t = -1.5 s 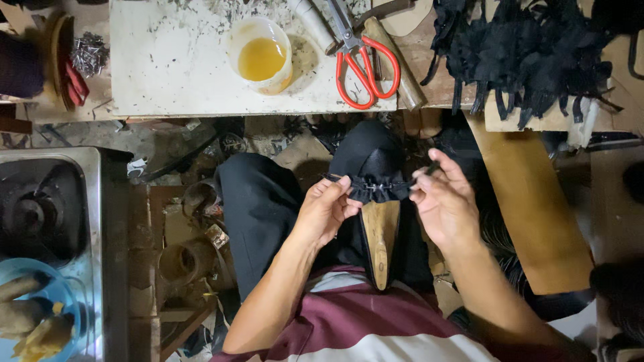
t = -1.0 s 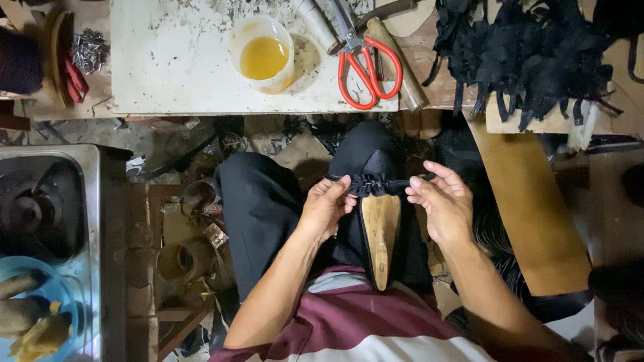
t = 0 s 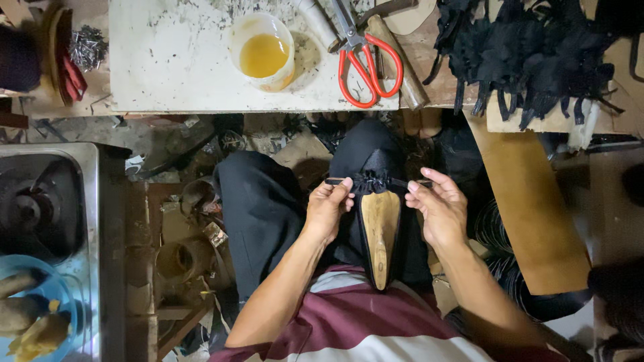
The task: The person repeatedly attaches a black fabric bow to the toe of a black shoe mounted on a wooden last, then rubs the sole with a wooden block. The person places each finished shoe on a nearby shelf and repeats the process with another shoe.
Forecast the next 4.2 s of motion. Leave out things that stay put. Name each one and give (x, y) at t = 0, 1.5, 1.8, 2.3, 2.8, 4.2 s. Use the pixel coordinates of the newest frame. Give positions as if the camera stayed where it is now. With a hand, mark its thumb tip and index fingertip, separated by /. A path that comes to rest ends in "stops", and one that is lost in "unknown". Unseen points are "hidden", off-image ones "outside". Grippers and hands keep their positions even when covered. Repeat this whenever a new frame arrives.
black shoe on wooden last: (380, 219) (380, 219) (380, 219) (377, 220) (368, 232) (404, 242)
black fabric bow: (374, 182) (375, 182) (376, 181) (373, 185) (367, 209) (414, 219)
left hand: (348, 181)/(348, 187) (348, 181)/(348, 188) (350, 180)/(349, 186) (348, 182)/(348, 187) (343, 194)/(344, 197) (388, 207)/(390, 206)
right hand: (415, 187)/(423, 171) (413, 187)/(419, 174) (415, 188)/(421, 175) (411, 186)/(418, 174) (407, 209)/(413, 191) (427, 179)/(425, 160)

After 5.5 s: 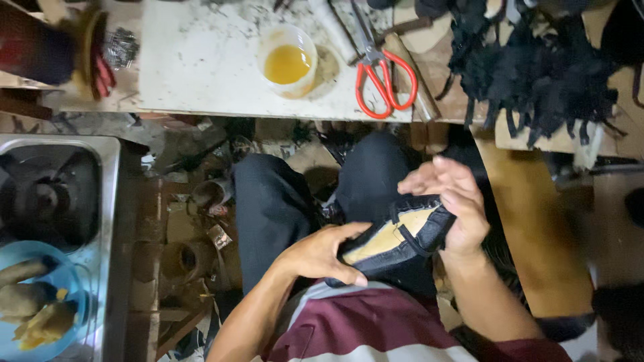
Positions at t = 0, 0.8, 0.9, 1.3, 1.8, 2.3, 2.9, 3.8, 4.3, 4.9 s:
black shoe on wooden last: (394, 239) (283, 228) (283, 228) (297, 218) (295, 218) (316, 217) (316, 199) (309, 199) (320, 197) (337, 218)
black fabric bow: (413, 242) (327, 217) (327, 217) (336, 207) hidden hidden (349, 182) (348, 182) (350, 187) (331, 199)
tan sole strip: hidden hidden hidden (50, 50) (102, 50) (319, 195) (321, 203) (316, 202) (318, 208) (336, 234)
left hand: (357, 282)/(371, 225) (200, 168)/(191, 156) (134, 128)/(123, 117) (51, 75)/(38, 66) (99, 102)/(91, 99) (274, 232)/(262, 204) (256, 194)/(271, 181) (282, 204)/(276, 186) (315, 218)/(318, 183) (336, 249)/(329, 197)
right hand: (452, 196)/(440, 161) (291, 166)/(288, 144) (301, 190)/(296, 168) (358, 214)/(353, 196) (349, 206)/(345, 183) (366, 187)/(370, 159) (364, 202)/(369, 180) (351, 201)/(355, 181) (351, 205)/(354, 182) (338, 218)/(381, 151)

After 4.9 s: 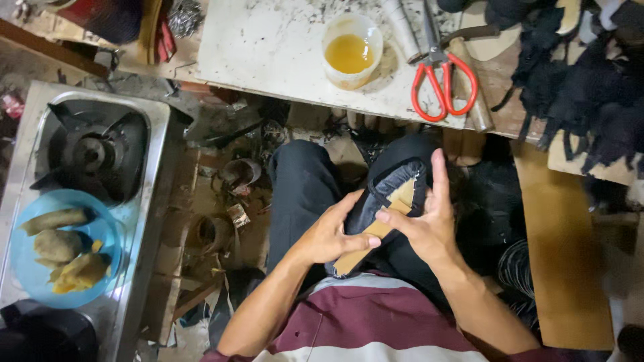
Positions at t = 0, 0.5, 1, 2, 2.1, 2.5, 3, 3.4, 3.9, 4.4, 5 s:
black shoe on wooden last: (380, 213) (323, 234) (297, 240) (324, 215) (317, 212) (340, 224) (341, 231) (330, 225) (282, 213) (281, 224) (259, 203)
black fabric bow: (378, 194) (314, 191) (289, 192) (319, 165) (311, 162) (338, 178) (342, 178) (331, 171) hidden hidden hidden
tan sole strip: (376, 229) (320, 240) (295, 247) (332, 216) (327, 211) (353, 231) (354, 236) (341, 224) (295, 208) (286, 220) (281, 191)
left hand: (376, 244)/(374, 191) (323, 232)/(327, 197) (285, 219)/(304, 195) (310, 195)/(331, 175) (307, 192)/(326, 174) (337, 210)/(338, 178) (342, 210)/(347, 182) (319, 200)/(335, 176) (257, 193)/(295, 176) (250, 220)/(292, 194) (254, 204)/(278, 178)
right hand: (382, 214)/(435, 153) (368, 146)/(381, 105) (335, 88)/(347, 54) (359, 213)/(346, 190) (350, 255)/(336, 238) (356, 205)/(348, 174) (357, 203)/(353, 179) (361, 210)/(356, 183) (373, 236)/(373, 160) (348, 115)/(352, 75) (317, 174)/(315, 159)

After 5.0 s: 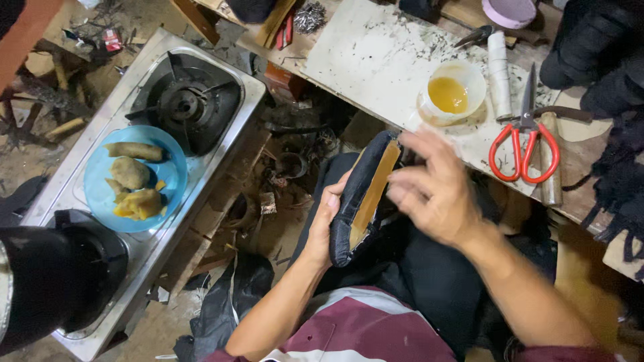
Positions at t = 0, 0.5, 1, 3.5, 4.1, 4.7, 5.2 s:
black shoe on wooden last: (364, 197) (375, 193) (373, 203) outside outside hidden hidden
tan sole strip: (374, 193) (389, 189) (385, 200) outside outside hidden hidden
black shoe on wooden last: hidden hidden hidden hidden hidden (451, 96) (401, 217)
left hand: (334, 196)/(356, 182) (350, 193)/(365, 183) (344, 198)/(365, 186) (369, 204)/(386, 193) (363, 203)/(379, 192) (358, 207)/(368, 175) (397, 237)/(395, 195)
right hand: (399, 190)/(401, 176) (371, 236)/(368, 209) (388, 247)/(387, 220) unknown

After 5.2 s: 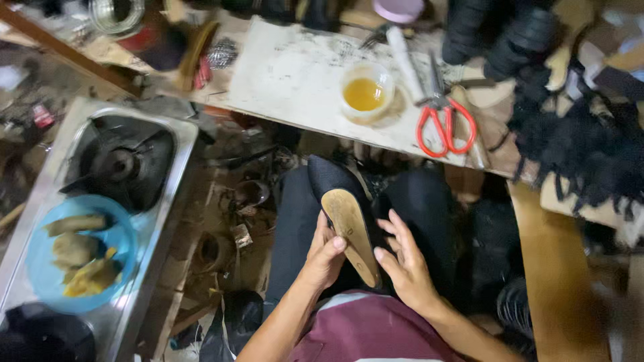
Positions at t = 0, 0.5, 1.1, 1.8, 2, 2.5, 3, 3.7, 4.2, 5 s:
black shoe on wooden last: (345, 219) (413, 253) (421, 254) (437, 257) (434, 253) stops
black fabric bow: hidden hidden hidden hidden (545, 84) (591, 66) (600, 71) (414, 195) (423, 225) (435, 228)
left hand: (342, 240)/(340, 199) (424, 272)/(390, 226) (431, 272)/(399, 228) (435, 291)/(426, 233) (431, 288)/(419, 236) (409, 250)/(408, 225) (421, 236)/(422, 215) (420, 215)/(426, 212) (421, 241)/(422, 251) (404, 233)/(405, 240)
right hand: (378, 253)/(393, 212) (463, 229)/(482, 205) (533, 121)/(559, 92) (547, 89)/(577, 58) (537, 90)/(567, 66) (584, 82)/(624, 55) (600, 98)/(636, 81) (464, 203)/(462, 181) (442, 214)/(453, 174) (466, 217)/(484, 180)

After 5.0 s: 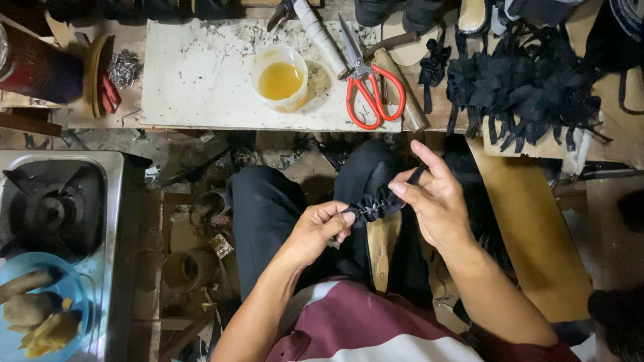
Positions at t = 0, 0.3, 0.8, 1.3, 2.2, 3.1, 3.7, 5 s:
black shoe on wooden last: (382, 227) (382, 227) (382, 227) (382, 227) (382, 227) (382, 227) (373, 234) (372, 263)
black fabric bow: (376, 204) (373, 200) (380, 188) (380, 193) (381, 193) (382, 195) (372, 206) (351, 249)
left hand: (349, 216)/(353, 222) (340, 204)/(345, 208) (347, 189)/(350, 187) (352, 192)/(353, 194) (353, 193)/(356, 196) (354, 194)/(355, 199) (343, 203)/(345, 205) (350, 222)/(349, 229)
right hand: (401, 188)/(414, 145) (407, 186)/(427, 149) (415, 189)/(433, 158) (419, 195)/(431, 175) (420, 200)/(428, 184) (416, 201)/(420, 189) (410, 207)/(415, 195) (391, 244)/(388, 202)

